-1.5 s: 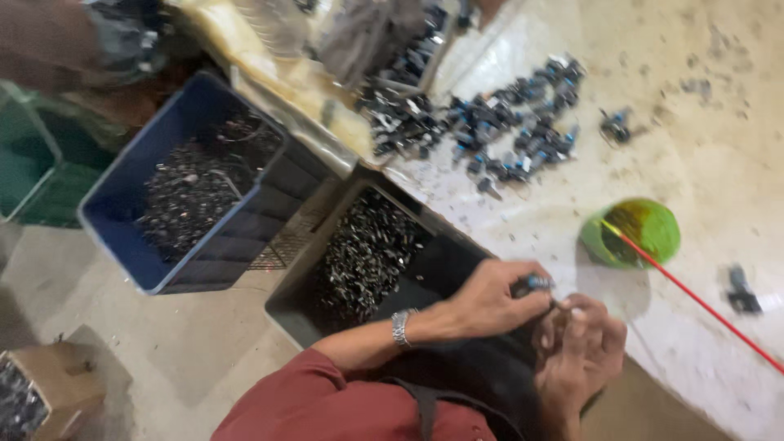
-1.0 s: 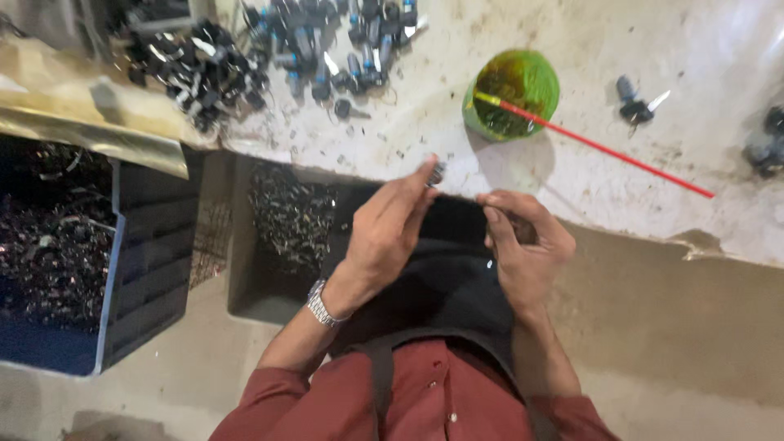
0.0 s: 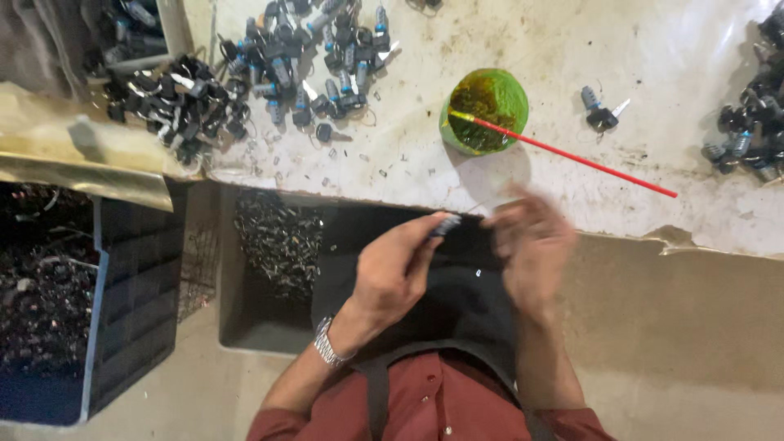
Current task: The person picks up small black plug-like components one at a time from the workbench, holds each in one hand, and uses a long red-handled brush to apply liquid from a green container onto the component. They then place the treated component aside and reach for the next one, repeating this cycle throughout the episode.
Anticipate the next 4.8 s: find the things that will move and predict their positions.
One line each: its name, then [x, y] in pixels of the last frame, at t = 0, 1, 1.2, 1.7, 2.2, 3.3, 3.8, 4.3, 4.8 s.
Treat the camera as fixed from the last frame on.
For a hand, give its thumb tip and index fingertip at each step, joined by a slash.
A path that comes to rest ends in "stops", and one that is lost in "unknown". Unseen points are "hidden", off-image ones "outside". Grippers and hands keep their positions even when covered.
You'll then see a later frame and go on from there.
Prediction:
red-handled brush: [562, 153] [546, 207] [551, 218] [553, 168] [563, 154] [563, 154] [563, 154] [565, 167] [532, 218]
lock cylinder with black key: [446, 225] [423, 192] [423, 191] [305, 204] hidden hidden hidden hidden hidden
lock cylinder with black key: hidden hidden hidden hidden hidden [416, 212] [438, 226] [426, 219] [418, 207]
left hand: [429, 236]/[435, 209] [426, 205]/[412, 184] [423, 207]/[410, 186] [332, 216]/[301, 198] [339, 131]/[330, 102] [421, 224]/[408, 198] [436, 239]/[428, 219] [422, 232]/[420, 206] [421, 221]/[405, 197]
right hand: [504, 203]/[510, 178] [579, 220]/[560, 207] [587, 228]/[569, 219] [574, 175]/[565, 167] [425, 220]/[440, 179] [458, 205]/[457, 194] [452, 226]/[461, 221] [590, 180]/[582, 164] [576, 229]/[556, 219]

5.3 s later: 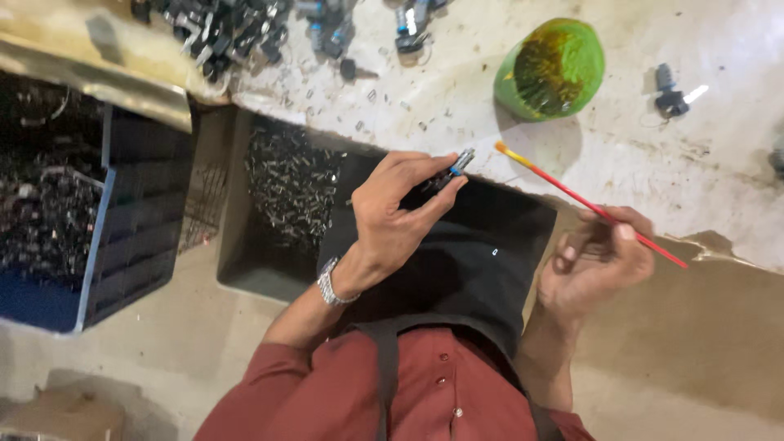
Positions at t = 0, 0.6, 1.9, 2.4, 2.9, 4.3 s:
red-handled brush: [590, 206] [623, 145] [625, 136] stops
lock cylinder with black key: [456, 168] [338, 153] hidden hidden hidden hidden
lock cylinder with black key: hidden hidden [453, 168] [484, 203] [456, 175] hidden
left hand: [457, 182]/[447, 154] [361, 168]/[354, 145] [447, 183]/[448, 151] [479, 215]/[477, 193] [460, 197]/[462, 163] [383, 165]/[363, 139]
right hand: [627, 232]/[609, 217] [644, 167]/[631, 158] [475, 191]/[482, 178] [496, 204]/[507, 199] [601, 173]/[612, 165] [594, 135]/[595, 128]

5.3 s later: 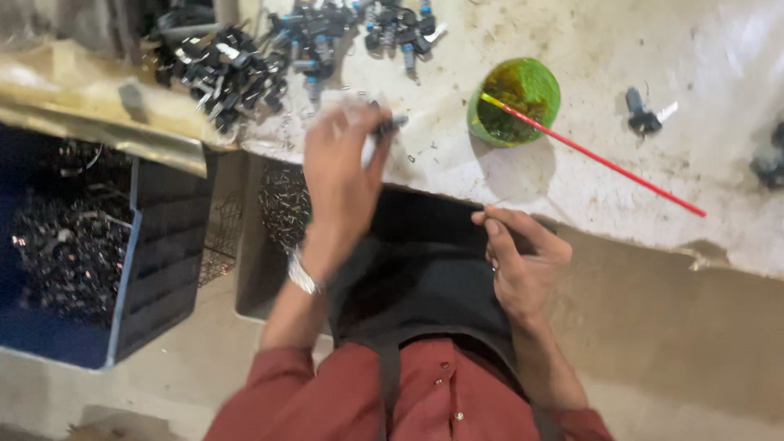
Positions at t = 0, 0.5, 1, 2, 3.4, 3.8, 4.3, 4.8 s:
red-handled brush: [593, 154] [593, 154] [593, 154] [593, 154] [593, 154] [611, 167] [582, 225] [613, 176]
lock cylinder with black key: [388, 126] [474, 222] [476, 218] [385, 188] [482, 237] [445, 209] [449, 195] [335, 240]
left hand: [401, 140]/[392, 121] [473, 233]/[463, 218] [475, 226]/[466, 212] [392, 202]/[378, 178] [472, 248]/[467, 232] [447, 219]/[435, 196] [455, 209]/[441, 182] [350, 226]/[334, 211]
right hand: [491, 222]/[490, 209] [487, 227]/[497, 224] [494, 220]/[502, 214] [436, 216]/[439, 168] [498, 227]/[515, 228] [645, 185]/[617, 174] [627, 246]/[609, 233] [500, 261]/[491, 255]

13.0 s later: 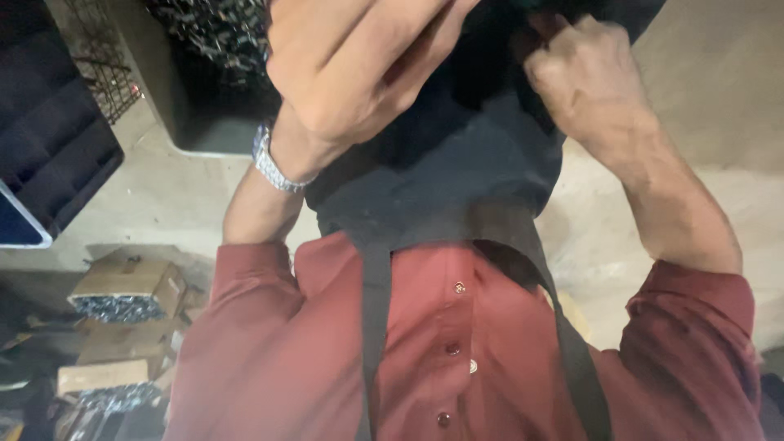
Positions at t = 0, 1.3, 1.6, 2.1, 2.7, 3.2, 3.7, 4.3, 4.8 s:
left hand: [438, 6]/outside outside outside unknown
right hand: [540, 65]/[536, 49] outside outside outside outside outside outside unknown

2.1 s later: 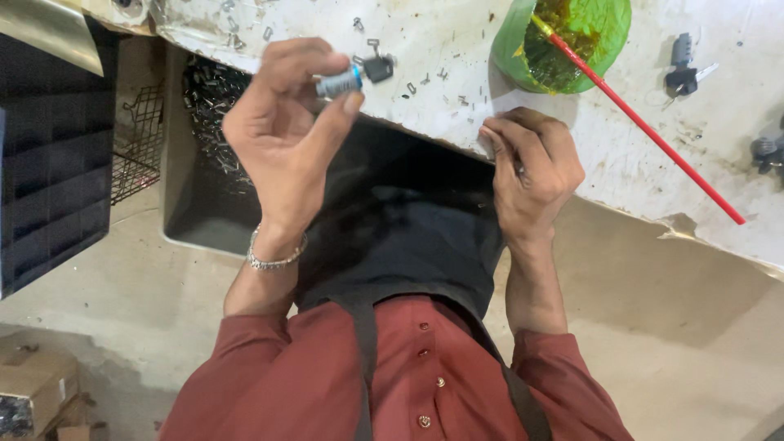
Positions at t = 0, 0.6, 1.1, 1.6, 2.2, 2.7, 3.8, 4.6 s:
red-handled brush: [637, 119] [637, 119] [637, 119] [637, 119] [637, 123] [588, 175] [632, 99] [632, 99]
lock cylinder with black key: [344, 81] [455, 148] [472, 169] [482, 187] [440, 153] [459, 124] hidden hidden
lock cylinder with black key: hidden hidden hidden hidden outside outside hidden [488, 189]
left hand: [362, 102]/[343, 65] [446, 166]/[447, 132] [464, 185]/[465, 152] [467, 204]/[472, 179] [437, 165]/[431, 136] [452, 142]/[448, 108] [287, 14]/outside [471, 198]/[474, 165]
right hand: [489, 129]/[498, 121] [500, 129]/[507, 125] [511, 171]/[518, 169] [496, 186]/[508, 187] [675, 142]/[635, 126] [637, 215]/[615, 193] [547, 145]/[553, 133] [501, 186]/[507, 183]

